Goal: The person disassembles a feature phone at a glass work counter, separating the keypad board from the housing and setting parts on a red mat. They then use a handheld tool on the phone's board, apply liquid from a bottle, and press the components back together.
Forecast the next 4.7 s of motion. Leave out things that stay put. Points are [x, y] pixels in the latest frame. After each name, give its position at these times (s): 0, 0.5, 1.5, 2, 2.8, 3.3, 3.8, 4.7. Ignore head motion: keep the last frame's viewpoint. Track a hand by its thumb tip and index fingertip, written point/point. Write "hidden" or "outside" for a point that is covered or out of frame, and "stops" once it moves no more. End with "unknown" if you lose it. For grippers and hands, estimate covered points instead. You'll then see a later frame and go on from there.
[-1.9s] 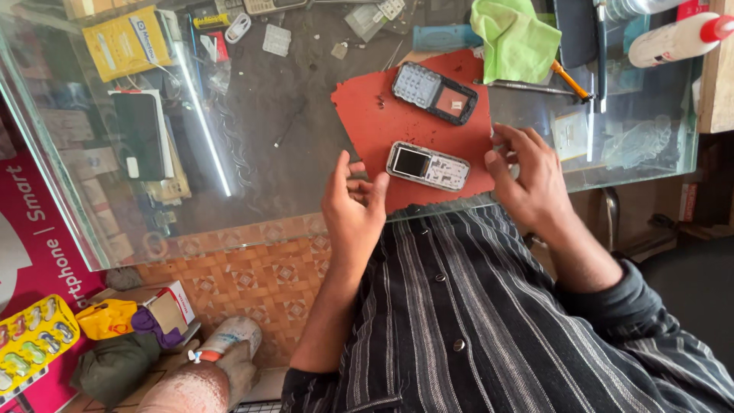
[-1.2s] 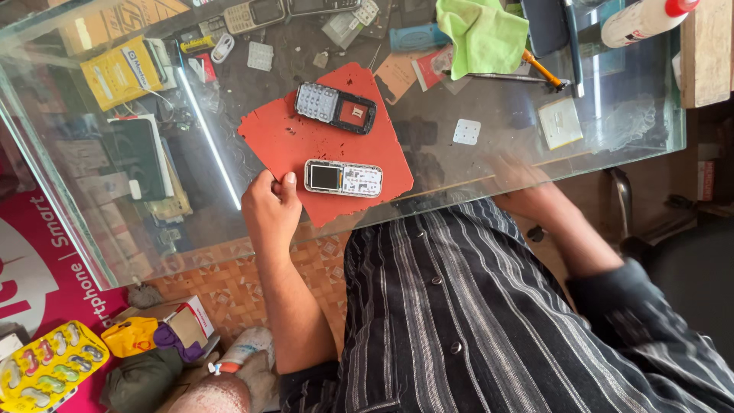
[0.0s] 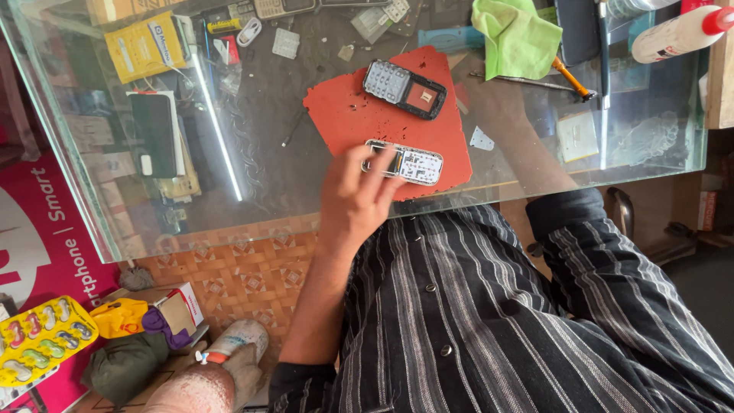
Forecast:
white keypad dome sheet: [421, 166] [421, 166] [419, 167] [417, 165] hidden hidden [357, 230] hidden
red and white glue tube: hidden [489, 133] [477, 141] [496, 203] [488, 207] [476, 211] [499, 185] [491, 189]
small white tube cap: hidden [488, 92] [469, 109] [477, 166] [412, 192] [404, 203] [364, 186] [369, 182]
left hand: [398, 176]/[385, 148] [412, 184]/[408, 157] [428, 188]/[429, 159] [418, 164]/[414, 161] [408, 209]/[400, 183] [399, 206]/[400, 211] [352, 172]/[354, 204] [357, 171]/[365, 193]
right hand: [459, 79]/[456, 63] [476, 169]/[465, 155] [467, 183]/[459, 160] [502, 239]/[476, 213] [513, 220]/[501, 186] [499, 225]/[487, 208] [518, 199]/[517, 177] [513, 204]/[510, 181]

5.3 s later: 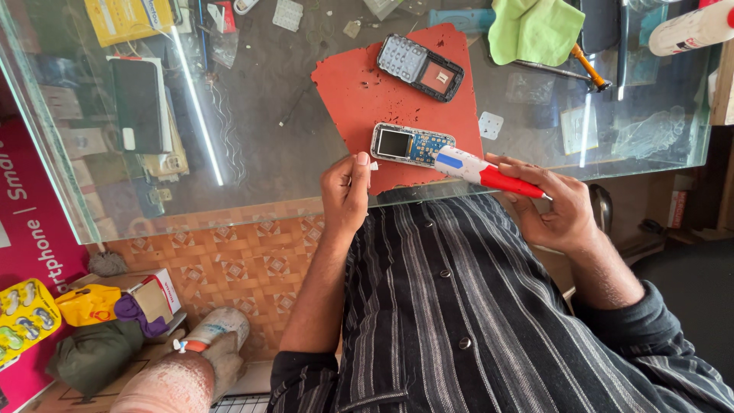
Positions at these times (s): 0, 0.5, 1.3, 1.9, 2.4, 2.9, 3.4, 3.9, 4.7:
red and white glue tube: [486, 173] [493, 176] [494, 175] [473, 170] [484, 168] [516, 166] [508, 173] [556, 137] [502, 174]
small white tube cap: [373, 166] [372, 166] [370, 165] [374, 164] [372, 164] [364, 165] [364, 164] [364, 157] [354, 138]
left hand: [363, 152]/[364, 181] [361, 153]/[369, 176] [359, 152]/[361, 181] [363, 152]/[363, 180] [360, 152]/[367, 175] [352, 152]/[358, 182] [352, 151]/[357, 181] [351, 154]/[365, 171] [349, 141]/[350, 145]
right hand: [504, 188]/[505, 167] [513, 191]/[511, 168] [515, 190]/[514, 168] [490, 186]/[491, 162] [503, 182]/[507, 161] [534, 179]/[539, 157] [525, 185]/[525, 165] [569, 170]/[587, 150] [524, 176]/[531, 158]

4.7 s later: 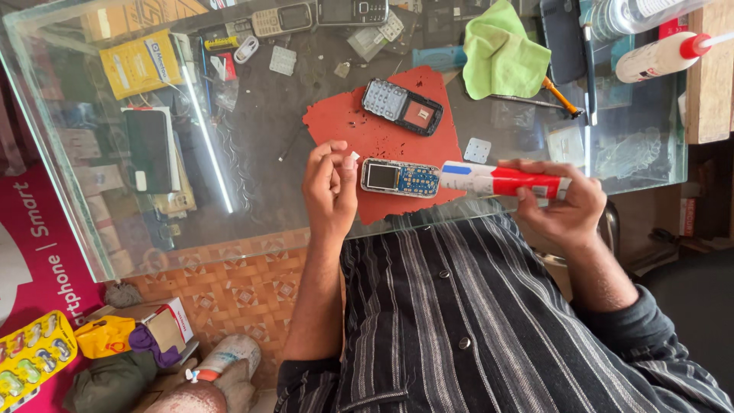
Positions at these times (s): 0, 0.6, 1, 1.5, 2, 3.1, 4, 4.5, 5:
white keypad dome sheet: hidden hidden hidden hidden [328, 212] [417, 210] [429, 202] stops
red and white glue tube: [499, 182] [487, 188] [490, 188] [495, 188] [528, 140] [494, 145] stops
small white tube cap: [353, 156] [345, 163] [345, 163] [343, 162] [307, 165] [412, 190] hidden hidden hidden
left hand: [349, 159]/[350, 163] [341, 162]/[346, 168] [340, 163]/[347, 169] [336, 161]/[344, 167] [296, 168]/[315, 181] [400, 190]/[414, 203] [362, 211]/[348, 219] [399, 210]/[394, 203] [421, 220]/[424, 207]
right hand: [520, 183]/[526, 166] [510, 194]/[513, 174] [512, 192]/[518, 174] [517, 193]/[522, 174] [539, 159]/[558, 152] [429, 222]/[429, 206] [447, 193]/[441, 190] [451, 195]/[440, 184] [447, 207]/[439, 169]

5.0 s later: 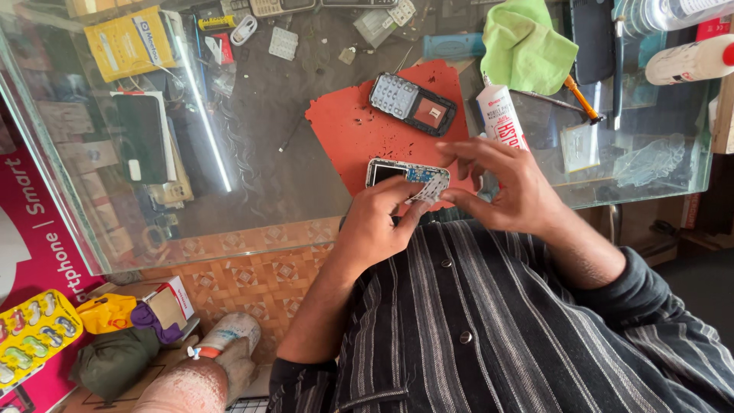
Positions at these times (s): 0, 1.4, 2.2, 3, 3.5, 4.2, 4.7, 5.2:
white keypad dome sheet: [430, 190] [438, 169] [437, 165] stops
left hand: [423, 203]/[425, 191] [419, 190]/[396, 150] [420, 180]/[406, 151] [421, 179]/[409, 152] [420, 178]/[411, 152] [421, 179]/[414, 154] stops
right hand: [450, 192]/[443, 151] [452, 165]/[451, 158] [451, 157]/[448, 149] [450, 154]/[447, 147] [448, 151]/[444, 145] [450, 154]/[445, 146] stops

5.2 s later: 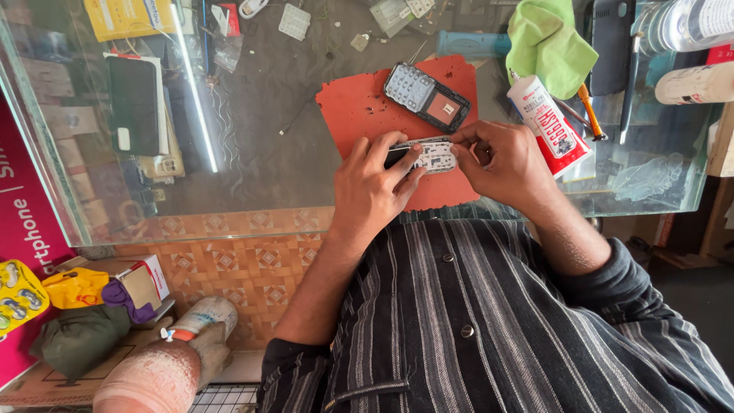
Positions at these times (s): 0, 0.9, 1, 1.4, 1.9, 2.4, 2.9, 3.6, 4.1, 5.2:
right hand: [455, 151]/[459, 142] [453, 154]/[463, 152] [452, 155]/[463, 153] [462, 143]/[462, 148] [453, 150]/[461, 152] [451, 137]/[461, 150] [450, 143]/[461, 151] [446, 146]/[458, 151] [437, 152]/[460, 153] [445, 144]/[457, 152]

